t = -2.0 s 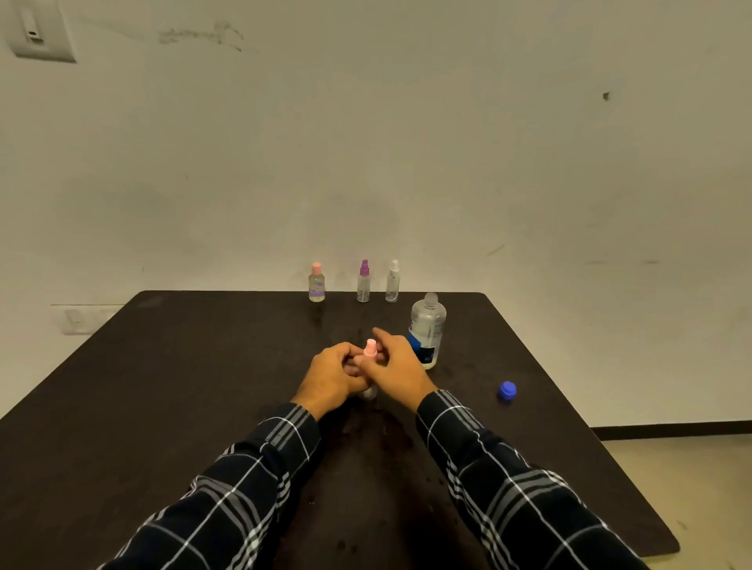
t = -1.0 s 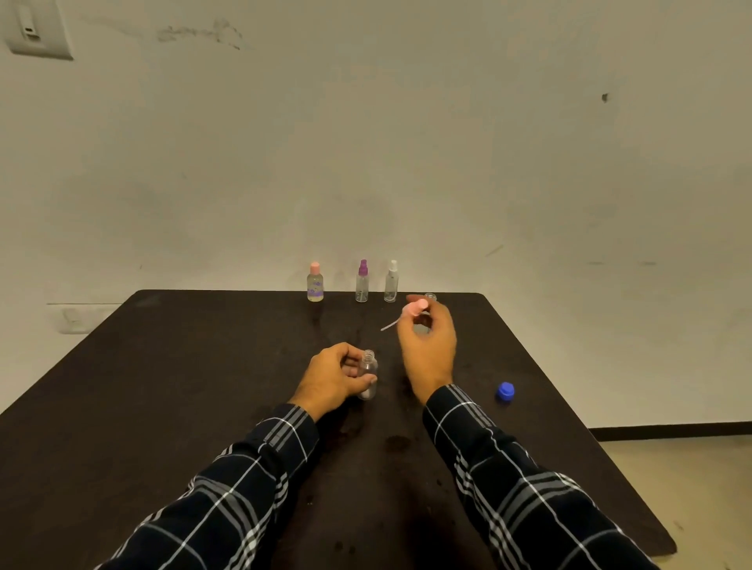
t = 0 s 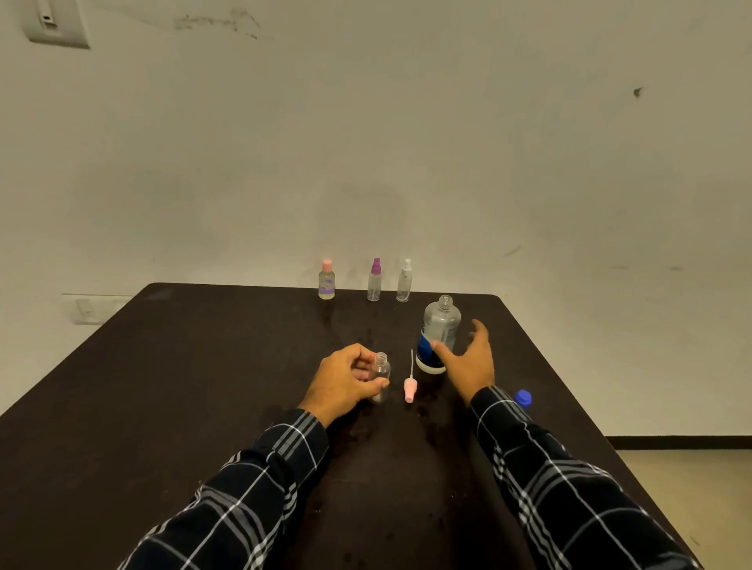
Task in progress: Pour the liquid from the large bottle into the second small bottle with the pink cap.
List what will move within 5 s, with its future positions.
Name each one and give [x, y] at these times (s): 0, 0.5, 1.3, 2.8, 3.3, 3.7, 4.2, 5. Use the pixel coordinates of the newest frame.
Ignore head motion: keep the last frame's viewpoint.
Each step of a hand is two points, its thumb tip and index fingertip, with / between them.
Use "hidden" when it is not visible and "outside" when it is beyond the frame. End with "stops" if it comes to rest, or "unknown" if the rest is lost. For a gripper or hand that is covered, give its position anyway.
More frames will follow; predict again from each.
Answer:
large clear bottle with blue label: [438, 335] [439, 337] [421, 345] [415, 343] stops
right hand: [433, 343]/[475, 320] [429, 353]/[451, 319] [421, 367]/[418, 324] [427, 357]/[410, 319] stops

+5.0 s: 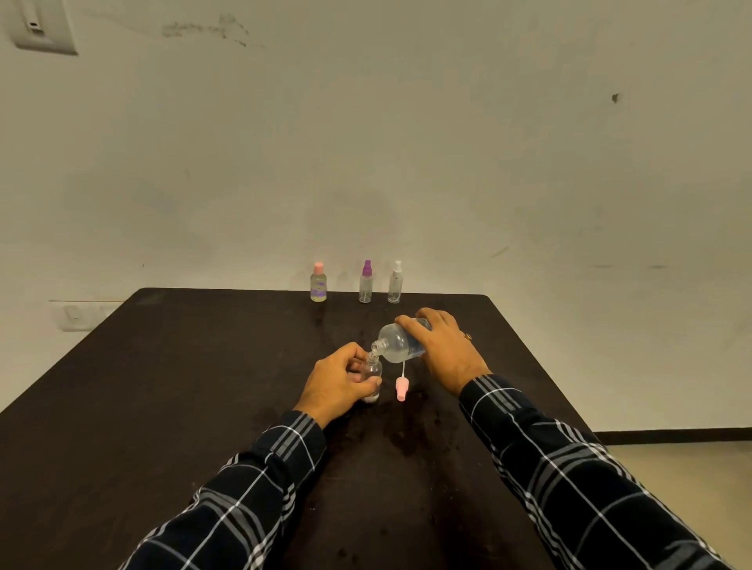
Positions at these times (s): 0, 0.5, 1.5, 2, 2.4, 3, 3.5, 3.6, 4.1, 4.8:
left hand: [380, 383]/[371, 369] [380, 384]/[371, 368] [381, 384]/[371, 368] [380, 384]/[371, 369] [380, 384]/[371, 369] [380, 384]/[371, 370] [381, 384]/[372, 369] [380, 384]/[373, 369] [380, 384]/[372, 370] [382, 378]/[379, 345]

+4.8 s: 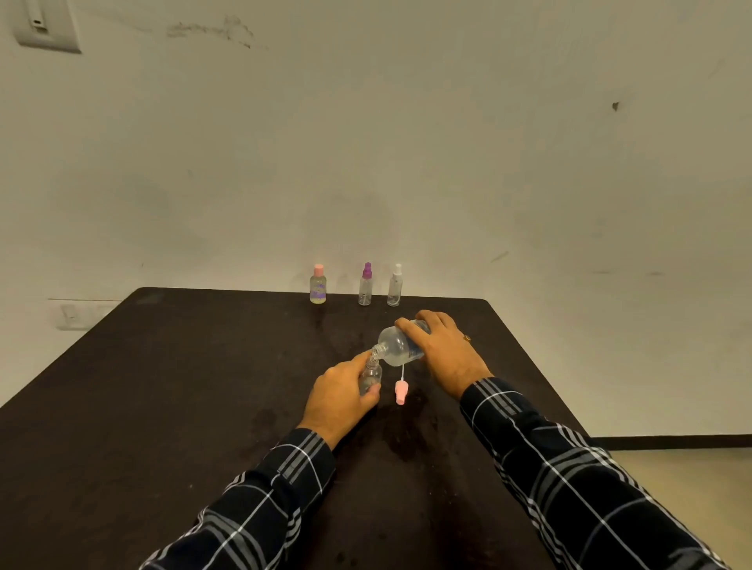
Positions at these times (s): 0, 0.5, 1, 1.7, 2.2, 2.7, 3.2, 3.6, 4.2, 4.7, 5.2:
left hand: [381, 382]/[379, 348] [381, 377]/[374, 366] stops

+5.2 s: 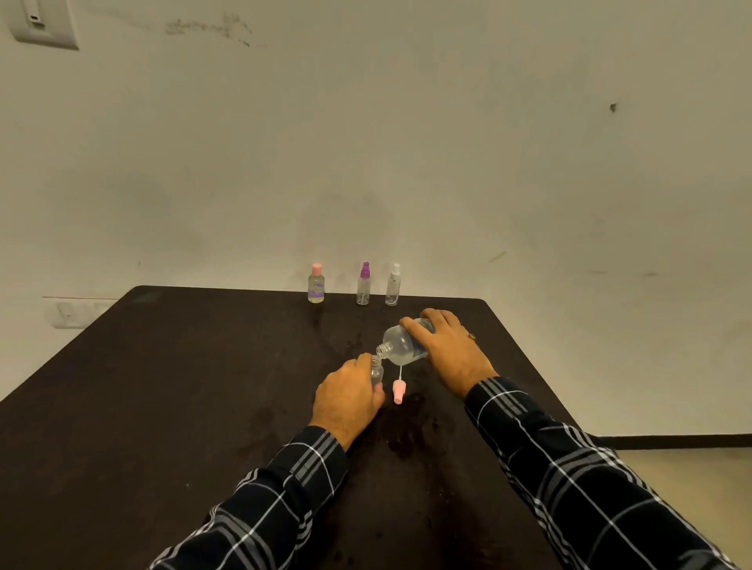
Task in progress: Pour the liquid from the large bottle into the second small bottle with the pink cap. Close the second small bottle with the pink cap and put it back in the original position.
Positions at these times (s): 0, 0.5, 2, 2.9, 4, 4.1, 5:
pink spray cap with tube: [398, 390] [398, 390] [398, 390] [400, 385] [415, 350] [404, 348] [371, 356]
large clear bottle with blue label: [408, 342] [408, 342] [436, 346] [450, 346] stops
right hand: [423, 358]/[403, 317] [423, 360]/[404, 318] [426, 365]/[445, 327] [393, 383]/[414, 378] [429, 361]/[418, 341] [419, 355]/[406, 336] [362, 368]/[363, 345]

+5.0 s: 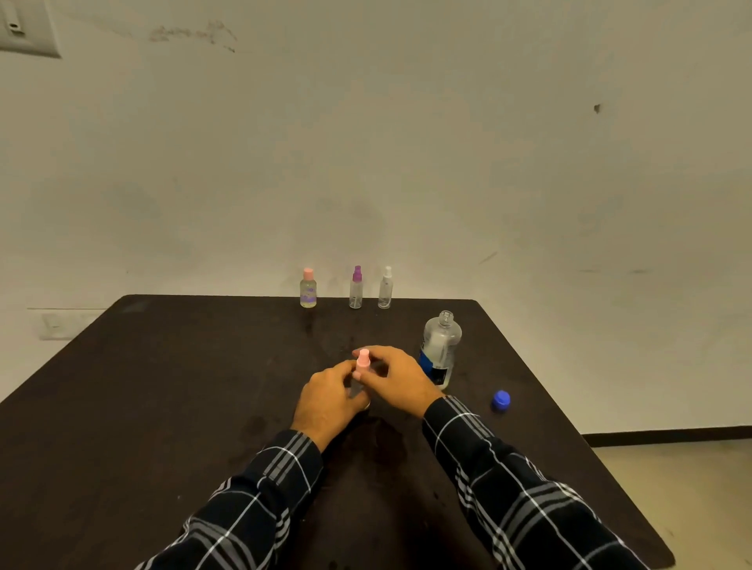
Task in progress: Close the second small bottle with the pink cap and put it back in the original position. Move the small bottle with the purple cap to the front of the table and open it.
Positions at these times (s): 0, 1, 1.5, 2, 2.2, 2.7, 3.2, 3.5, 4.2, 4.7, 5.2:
small clear spray bottle (pink-capped): [360, 389] [361, 390] [362, 386] [345, 339] [332, 318] [337, 295] stops
pink spray cap with tube: [363, 360] [364, 360] [364, 359] [344, 315] [332, 297] [337, 276] stops
large clear bottle with blue label: [439, 350] [439, 350] [439, 350] [427, 336] stops
small clear spray bottle (purple-capped): [356, 295] [356, 295] [356, 295] [356, 295] [356, 295] [356, 295] [356, 295] [356, 295] [366, 299] [367, 372] [370, 394]
purple spray cap with tube: [357, 274] [357, 274] [357, 274] [357, 274] [357, 274] [357, 274] [357, 274] [357, 274] [368, 277] [378, 338] [377, 362]
left hand: [369, 389]/[366, 366] [371, 390]/[370, 364] [371, 385]/[362, 354] [353, 341]/[343, 322] [341, 319]/[331, 307] [342, 294]/[334, 288] [345, 290]/[330, 266] [360, 286]/[353, 261] [373, 281]/[363, 280] [385, 351]/[374, 341] [372, 396]/[376, 370]
right hand: [354, 372]/[354, 349] [356, 368]/[366, 367] [411, 381]/[454, 358] [407, 362]/[430, 348] [408, 361]/[430, 346] [408, 359]/[431, 344] [407, 358]/[429, 342] [408, 358]/[430, 342] [407, 359]/[432, 341] [417, 373]/[449, 352] [358, 375]/[374, 370]

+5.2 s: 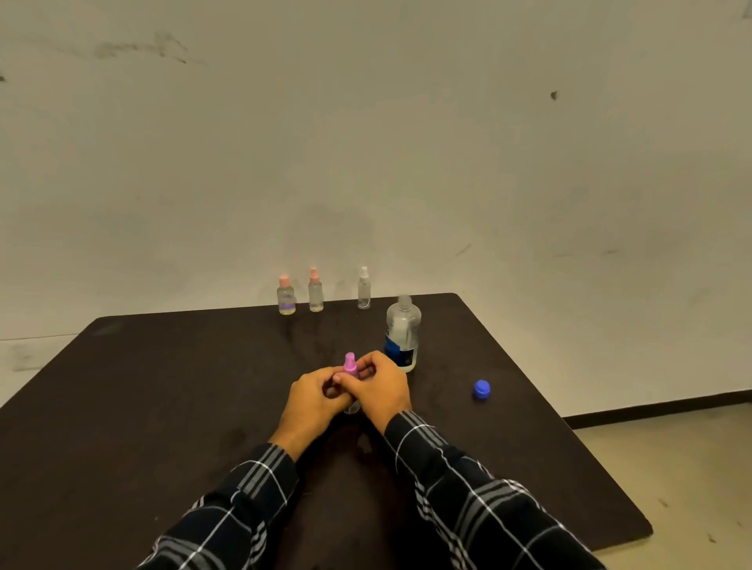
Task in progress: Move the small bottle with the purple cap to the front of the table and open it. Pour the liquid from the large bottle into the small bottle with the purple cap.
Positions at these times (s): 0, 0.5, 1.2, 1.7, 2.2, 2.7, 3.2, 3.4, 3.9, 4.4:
small clear spray bottle (purple-capped): [351, 396] [354, 395] [353, 395] [353, 395] [353, 391] [336, 372] [340, 370] [341, 370] [343, 364] [345, 361]
purple spray cap with tube: [350, 363] [350, 362] [345, 362] [342, 359] [341, 355] [388, 367] [361, 366] stops
left hand: [352, 397]/[355, 371] [357, 395]/[355, 371] [357, 399]/[357, 373] [357, 399]/[359, 377] [358, 397]/[358, 375] [348, 382]/[344, 359] [348, 377]/[342, 355] [349, 377]/[345, 353] [351, 374]/[348, 349] [350, 370]/[348, 351]
right hand: [337, 378]/[352, 371] [343, 371]/[354, 361] [342, 369]/[364, 325] [342, 368]/[349, 357] [344, 362]/[348, 354] [393, 374]/[398, 366] [398, 347]/[421, 334] [385, 349]/[420, 323] [385, 344]/[414, 320] [376, 346]/[404, 313]

